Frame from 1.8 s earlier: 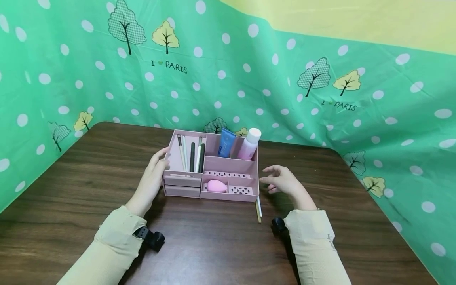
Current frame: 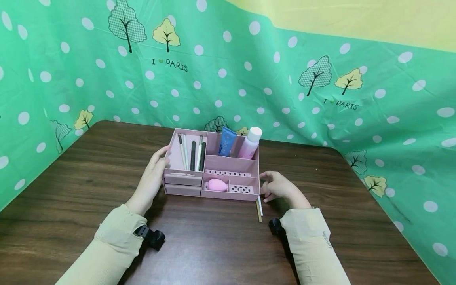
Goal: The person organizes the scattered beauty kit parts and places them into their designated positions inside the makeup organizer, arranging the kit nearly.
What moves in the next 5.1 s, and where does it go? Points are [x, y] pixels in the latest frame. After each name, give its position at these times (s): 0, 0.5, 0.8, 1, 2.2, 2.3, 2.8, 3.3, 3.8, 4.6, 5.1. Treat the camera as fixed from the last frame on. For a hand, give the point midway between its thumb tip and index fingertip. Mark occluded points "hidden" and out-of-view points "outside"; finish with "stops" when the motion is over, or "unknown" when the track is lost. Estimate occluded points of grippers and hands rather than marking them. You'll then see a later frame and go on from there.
white makeup brush: [259, 199] [261, 197] [264, 196] [265, 196] [268, 187] [268, 186] [266, 181] [264, 176] [263, 172] [259, 172] [256, 172]
right hand: [266, 185] [267, 185] [268, 186] [269, 187] [274, 178] [274, 177] [271, 171] [271, 166] [270, 162] [265, 161] [261, 162]

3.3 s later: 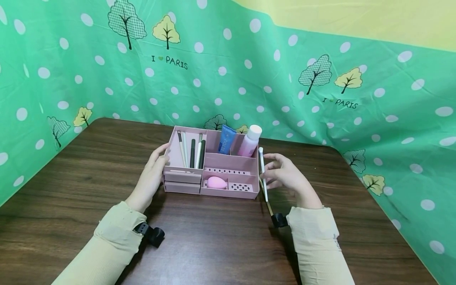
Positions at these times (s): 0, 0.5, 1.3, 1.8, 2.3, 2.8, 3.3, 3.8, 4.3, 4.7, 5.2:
white makeup brush: [264, 174] [263, 170] [259, 169] [256, 170] [253, 171] [240, 191] [215, 244] stops
right hand: [270, 164] [270, 160] [265, 159] [261, 160] [259, 161] [251, 165] [250, 165] [245, 173] [231, 190] [220, 204] [211, 226]

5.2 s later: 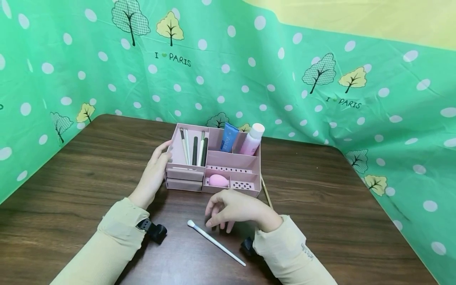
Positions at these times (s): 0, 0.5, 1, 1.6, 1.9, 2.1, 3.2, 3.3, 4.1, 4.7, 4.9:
white makeup brush: [217, 243] [217, 243] [216, 243] [214, 216] [215, 206] [215, 198] [194, 154] [190, 150] [184, 143] [181, 147] [182, 149]
right hand: [213, 223] [212, 238] [214, 237] [213, 207] [215, 196] [214, 188] [195, 142] [193, 139] [190, 132] stops

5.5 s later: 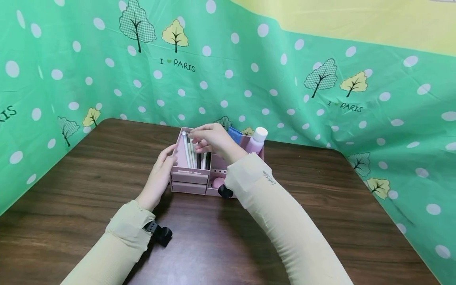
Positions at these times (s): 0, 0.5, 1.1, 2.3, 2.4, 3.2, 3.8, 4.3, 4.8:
gold makeup brush: [272, 198] [272, 198] [272, 198] [272, 198] [272, 198] [274, 202] [276, 200] [281, 195] [281, 185]
right hand: [195, 135] [206, 137] [237, 150] [278, 180] [278, 185] [275, 197] [277, 198] [282, 191] [280, 180]

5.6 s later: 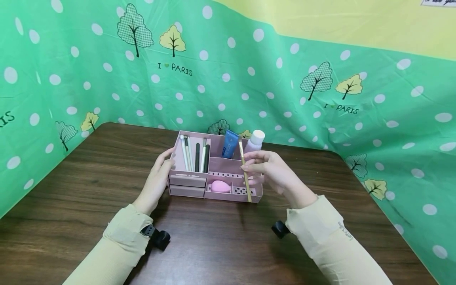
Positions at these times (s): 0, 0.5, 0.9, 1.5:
gold makeup brush: [245, 172] [228, 162] [214, 156] [202, 152]
right hand: [250, 163] [233, 154] [219, 149] [205, 146]

